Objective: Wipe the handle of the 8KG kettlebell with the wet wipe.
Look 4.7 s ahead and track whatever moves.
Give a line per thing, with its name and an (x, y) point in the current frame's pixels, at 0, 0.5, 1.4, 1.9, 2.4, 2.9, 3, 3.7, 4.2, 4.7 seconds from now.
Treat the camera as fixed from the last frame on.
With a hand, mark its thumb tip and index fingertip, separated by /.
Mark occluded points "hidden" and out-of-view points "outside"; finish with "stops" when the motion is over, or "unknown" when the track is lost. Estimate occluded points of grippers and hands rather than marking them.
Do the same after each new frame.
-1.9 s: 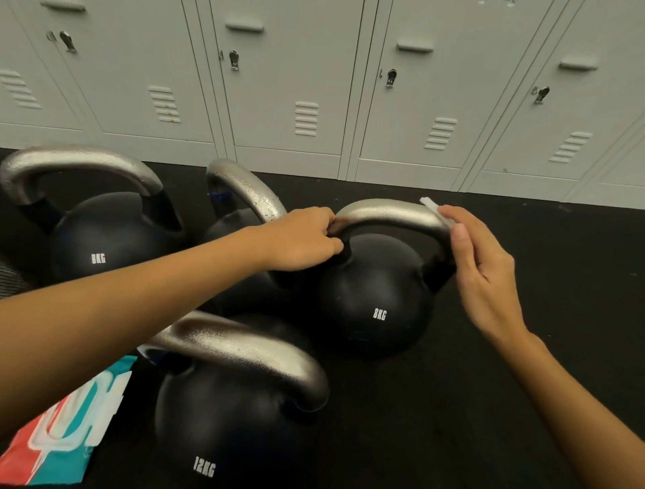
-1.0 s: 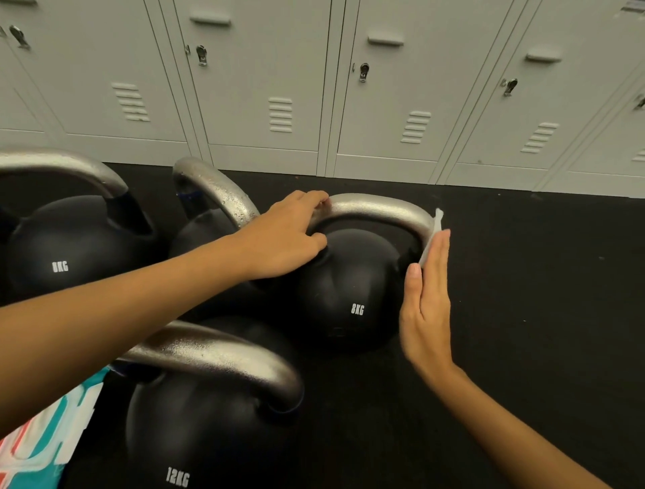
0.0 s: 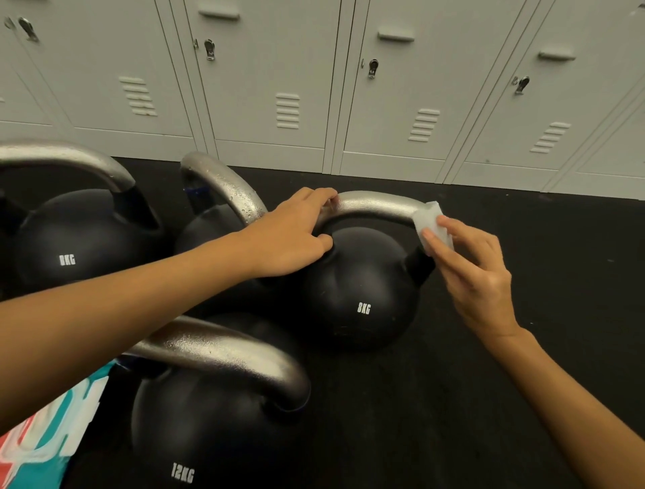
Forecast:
white wet wipe: (430, 224) (431, 213) (427, 218) (378, 201) (404, 226) (407, 245) (409, 242) (429, 278) (354, 192) (369, 200)
left hand: (332, 236)/(338, 187) (333, 236)/(340, 192) (332, 234)/(340, 191) (333, 236)/(340, 190) (333, 236)/(340, 192) (332, 238)/(341, 191) (332, 238)/(339, 191) (333, 236)/(342, 193) (336, 192)/(337, 169) (362, 183)/(358, 196)
right hand: (437, 250)/(432, 226) (436, 235)/(439, 205) (424, 238)/(428, 206) (389, 219)/(374, 199) (417, 196)/(395, 195) (461, 225)/(403, 238) (456, 242)/(413, 244) (441, 265)/(420, 254) (369, 209)/(360, 184) (415, 196)/(416, 180)

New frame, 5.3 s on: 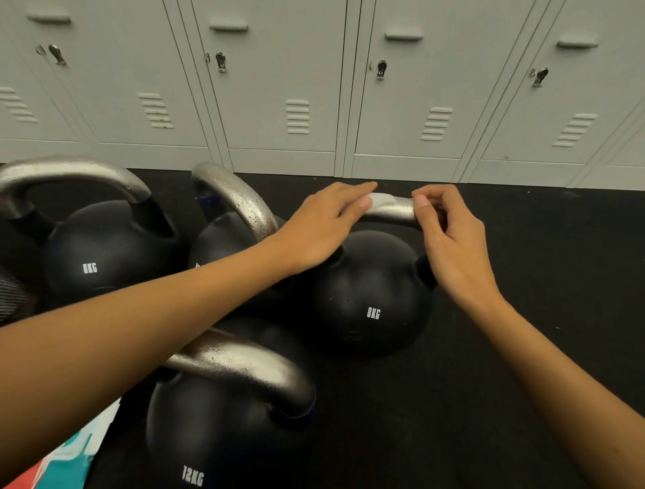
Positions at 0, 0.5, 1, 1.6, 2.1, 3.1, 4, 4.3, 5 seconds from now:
white wet wipe: (377, 202) (347, 231) (321, 251) (346, 230) (370, 210) (338, 259) (339, 260) (320, 303) (376, 164)
left hand: (368, 196)/(376, 183) (338, 201)/(347, 215) (330, 216)/(333, 218) (347, 197)/(360, 206) (349, 193)/(355, 165) (328, 221)/(343, 203) (327, 223)/(342, 203) (330, 220)/(342, 207) (362, 165)/(366, 170)
right hand: (420, 199)/(411, 196) (420, 200)/(410, 198) (421, 201)/(411, 199) (420, 199)/(410, 198) (363, 199)/(358, 171) (350, 258)/(348, 250) (352, 255)/(352, 254) (325, 299)/(325, 298) (380, 165)/(381, 145)

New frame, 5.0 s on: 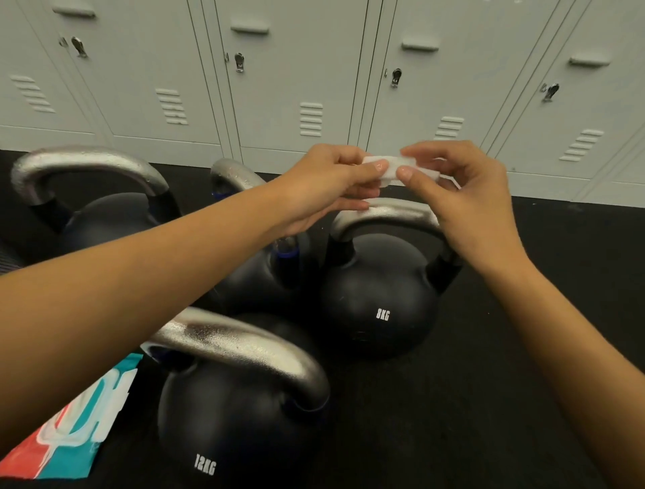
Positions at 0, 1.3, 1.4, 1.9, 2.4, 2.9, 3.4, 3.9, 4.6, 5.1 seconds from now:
white wet wipe: (396, 168) (404, 203) (405, 205) (386, 230) (411, 228) (438, 225) (390, 230) (348, 235) (367, 222) (401, 228)
left hand: (382, 169)/(385, 174) (387, 204)/(391, 163) (385, 201)/(394, 179) (340, 199)/(344, 164) (319, 205)/(328, 184) (349, 240)/(351, 210) (299, 197)/(310, 171) (302, 214)/(314, 192) (337, 249)/(334, 239) (351, 260)/(345, 251)
right hand: (400, 170)/(403, 150) (413, 185)/(414, 140) (411, 190)/(407, 150) (381, 185)/(395, 216) (331, 208)/(340, 200) (446, 218)/(432, 186) (342, 240)/(349, 238) (330, 220)/(333, 216) (345, 198)/(353, 217) (384, 186)/(388, 206)

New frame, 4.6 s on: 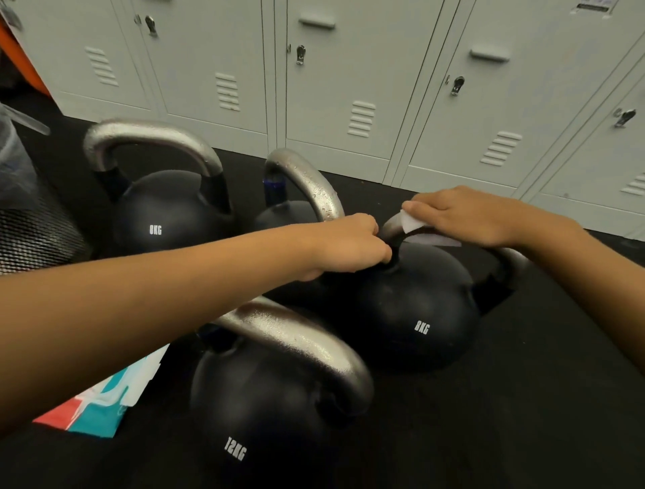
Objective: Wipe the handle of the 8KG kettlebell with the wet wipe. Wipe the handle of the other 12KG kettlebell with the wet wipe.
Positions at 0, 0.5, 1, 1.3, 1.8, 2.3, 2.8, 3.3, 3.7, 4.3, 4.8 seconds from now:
white wet wipe: (420, 230) (456, 241) (489, 240) (494, 263) (458, 228) (493, 234) (517, 264) (437, 231) (378, 208) (351, 232) (322, 230)
left hand: (389, 254)/(384, 243) (400, 267)/(392, 257) (403, 263)/(394, 257) (399, 265)/(388, 257) (405, 266)/(389, 254) (409, 264)/(397, 251) (402, 268)/(390, 258) (402, 253)/(393, 250) (342, 185)/(323, 200) (263, 167)/(260, 157) (297, 220)/(272, 187)
right hand: (402, 203)/(405, 223) (445, 195)/(444, 216) (506, 214)/(491, 246) (522, 230)/(498, 249) (459, 236)/(457, 207) (512, 239)/(503, 209) (528, 267)/(524, 239) (445, 198)/(445, 216) (374, 193)/(376, 204) (358, 212)/(334, 207) (353, 211)/(322, 212)

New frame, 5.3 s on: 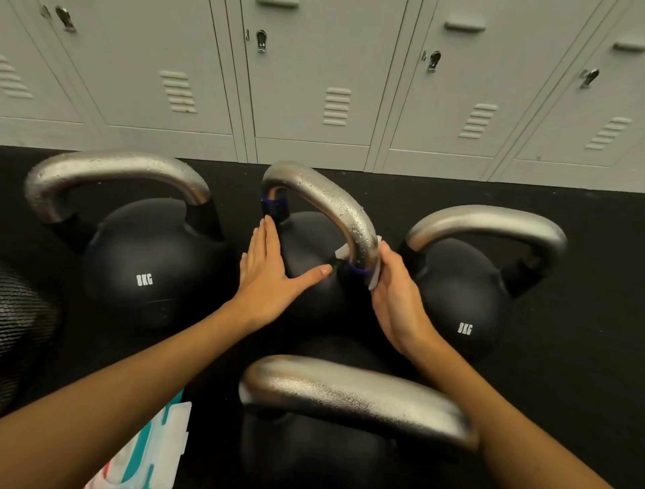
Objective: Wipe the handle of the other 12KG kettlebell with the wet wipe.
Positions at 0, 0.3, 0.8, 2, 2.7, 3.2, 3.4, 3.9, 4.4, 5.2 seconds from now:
white wet wipe: (371, 263) (371, 246) (374, 267) (371, 246) (366, 254) (342, 235) (345, 248) (368, 224) (370, 223) (362, 238)
left hand: (326, 265)/(268, 211) (327, 267)/(270, 212) (327, 297)/(312, 230) stops
right hand: (377, 244)/(341, 242) (380, 225)/(341, 232) (382, 255)/(351, 243) (381, 251)/(374, 224) (363, 264)/(375, 233) (395, 191)/(322, 225) (382, 191)/(331, 256) (382, 211)/(343, 223) (377, 212)/(351, 234) (364, 247)/(371, 215)

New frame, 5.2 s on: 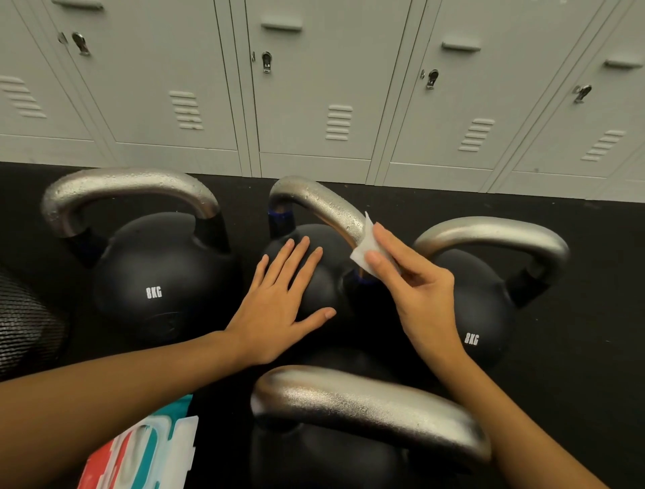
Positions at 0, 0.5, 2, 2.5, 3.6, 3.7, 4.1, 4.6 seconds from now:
white wet wipe: (369, 249) (378, 268) (367, 242) (376, 243) (332, 194) (335, 203) (310, 191) (327, 201)
right hand: (370, 258)/(377, 227) (377, 272)/(379, 241) (365, 256)/(371, 219) (377, 230)/(350, 246) (347, 185)/(321, 205) (345, 209)/(329, 188) (317, 198)/(312, 179) (332, 204)/(330, 183)

